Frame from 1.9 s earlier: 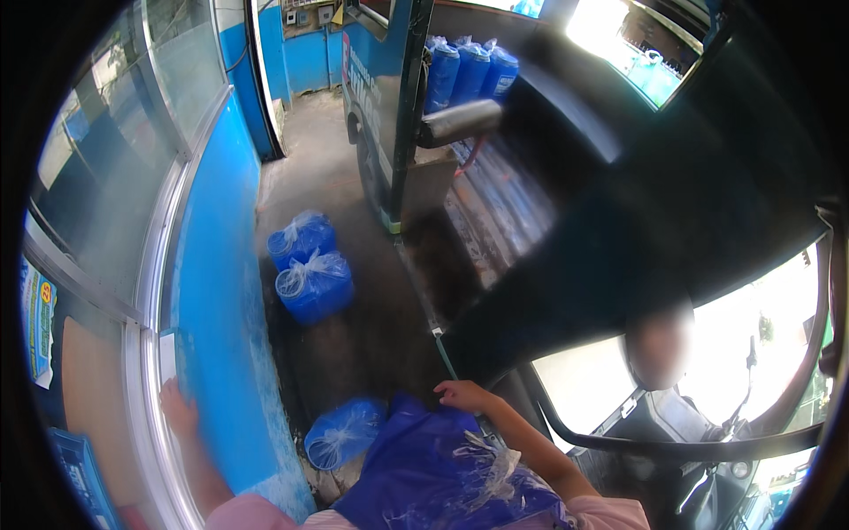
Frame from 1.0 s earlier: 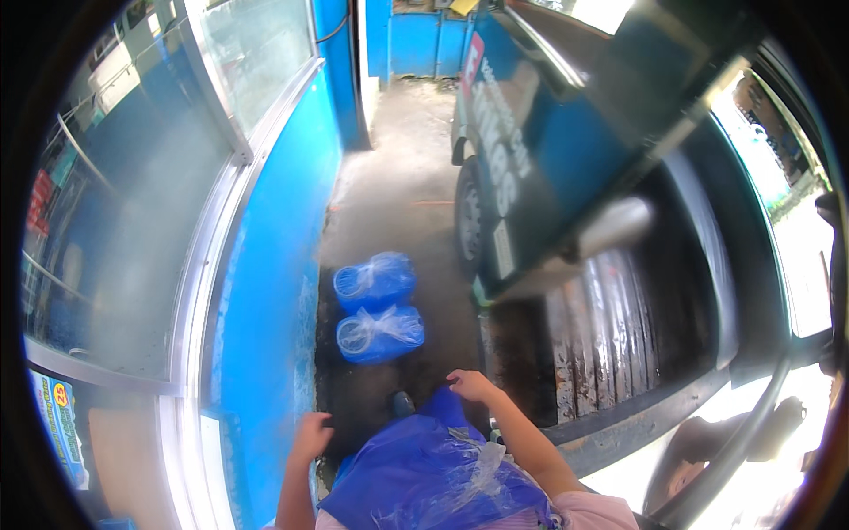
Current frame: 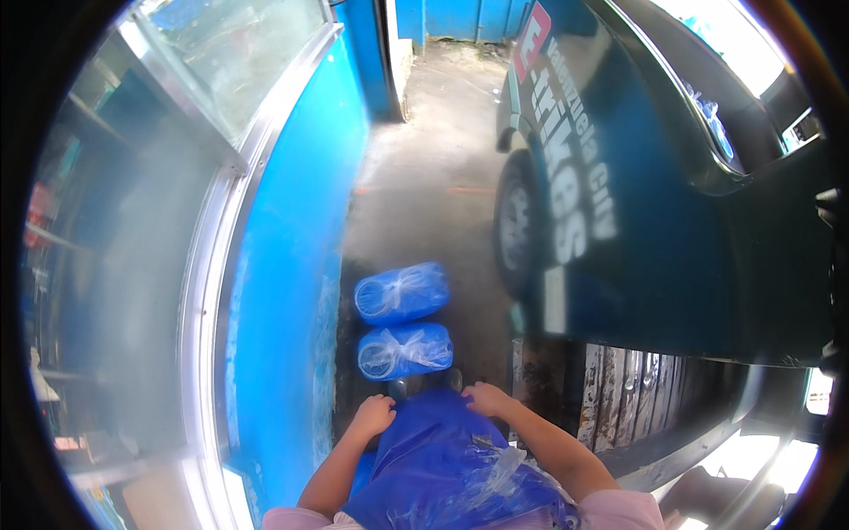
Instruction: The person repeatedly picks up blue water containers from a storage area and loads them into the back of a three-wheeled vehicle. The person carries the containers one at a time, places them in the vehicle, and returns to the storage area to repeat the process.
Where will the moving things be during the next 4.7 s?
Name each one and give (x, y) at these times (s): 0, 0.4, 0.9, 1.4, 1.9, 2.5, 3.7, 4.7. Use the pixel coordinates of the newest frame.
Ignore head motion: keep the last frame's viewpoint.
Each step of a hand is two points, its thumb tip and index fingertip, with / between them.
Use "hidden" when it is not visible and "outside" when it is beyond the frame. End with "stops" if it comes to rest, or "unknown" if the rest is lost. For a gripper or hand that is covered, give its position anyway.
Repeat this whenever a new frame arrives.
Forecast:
left hand: (394, 411)/(393, 403) (391, 377)/(390, 372) (390, 394)/(392, 388) (380, 397)/(380, 393) (389, 365)/(393, 351) (400, 367)/(401, 358) stops
right hand: (469, 407)/(465, 396) (425, 390)/(425, 377) (421, 403)/(420, 394) (451, 401)/(453, 394) (421, 370)/(420, 361) (407, 363)/(408, 362) stops

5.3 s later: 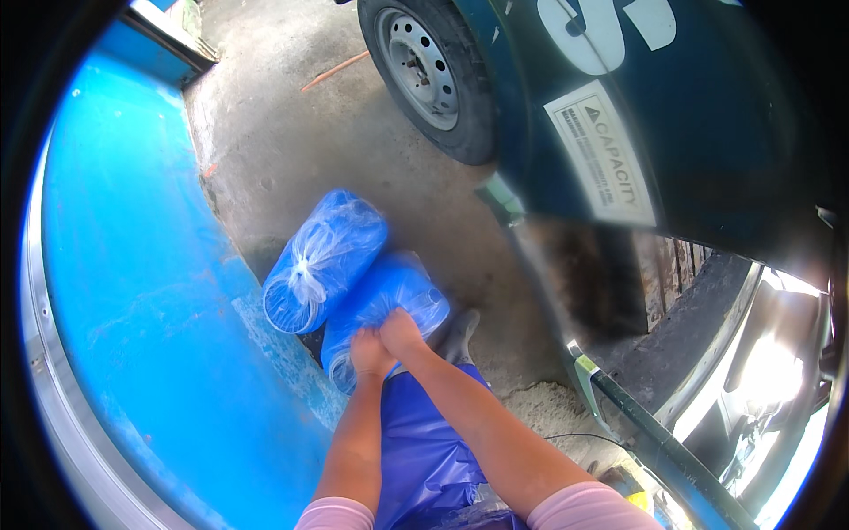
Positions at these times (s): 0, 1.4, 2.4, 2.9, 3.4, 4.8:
left hand: (392, 340)/(383, 338) (396, 340)/(386, 338) (393, 341)/(383, 337) (378, 379)/(367, 350) (362, 366)/(359, 364) (531, 338)/(523, 330)
right hand: (385, 334)/(390, 336) (392, 335)/(397, 337) (388, 335)/(392, 337) (483, 372)/(466, 346) (547, 408)/(547, 381) (446, 489)/(452, 484)

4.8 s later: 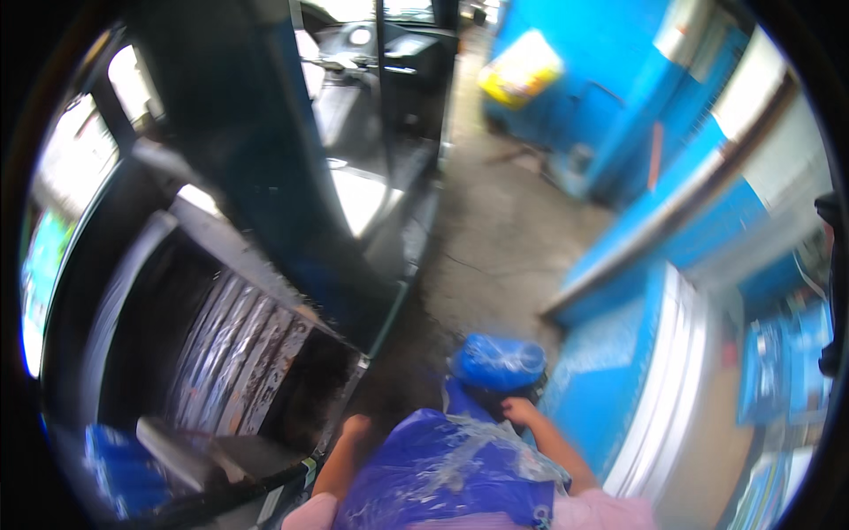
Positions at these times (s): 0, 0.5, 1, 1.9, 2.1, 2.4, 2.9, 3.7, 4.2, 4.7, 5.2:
orange long-handled floor brush: hidden (654, 163) (654, 163) (654, 163) (654, 163) (654, 163) (654, 163) (654, 163) (654, 163) (654, 163) (680, 163)
left hand: (367, 420)/(368, 424) (418, 379)/(418, 369) (401, 391)/(399, 386) (386, 394)/(383, 390) (382, 403)/(381, 403) (371, 410)/(371, 413) (404, 343)/(409, 338) (425, 255)/(423, 260) (496, 196)/(493, 199) (609, 159)/(608, 161) (660, 159)/(659, 158)
right hand: (503, 414)/(503, 405) (503, 373)/(499, 364) (498, 373)/(493, 362) (493, 373)/(492, 367) (499, 381)/(500, 375) (507, 385)/(506, 381) (494, 376)/(493, 370) (560, 271)/(559, 268) (590, 221)/(590, 221) (609, 215)/(609, 219) (650, 215)/(655, 219)

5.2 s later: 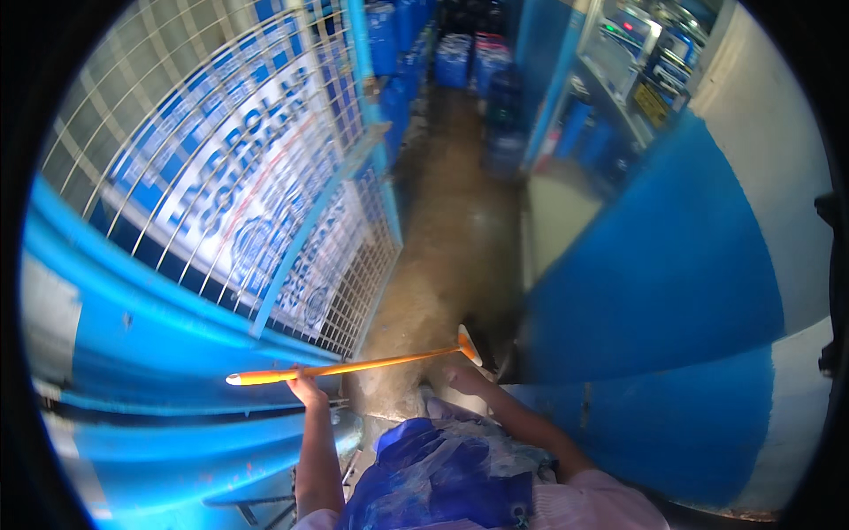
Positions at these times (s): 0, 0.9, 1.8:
orange long-handled floor brush: (361, 366) (608, 365) hidden
left hand: (304, 363)/(298, 361) (433, 253)/(443, 251) (464, 112)/(466, 111)
right hand: (447, 384)/(443, 368) (608, 356)/(604, 360) (513, 139)/(514, 140)

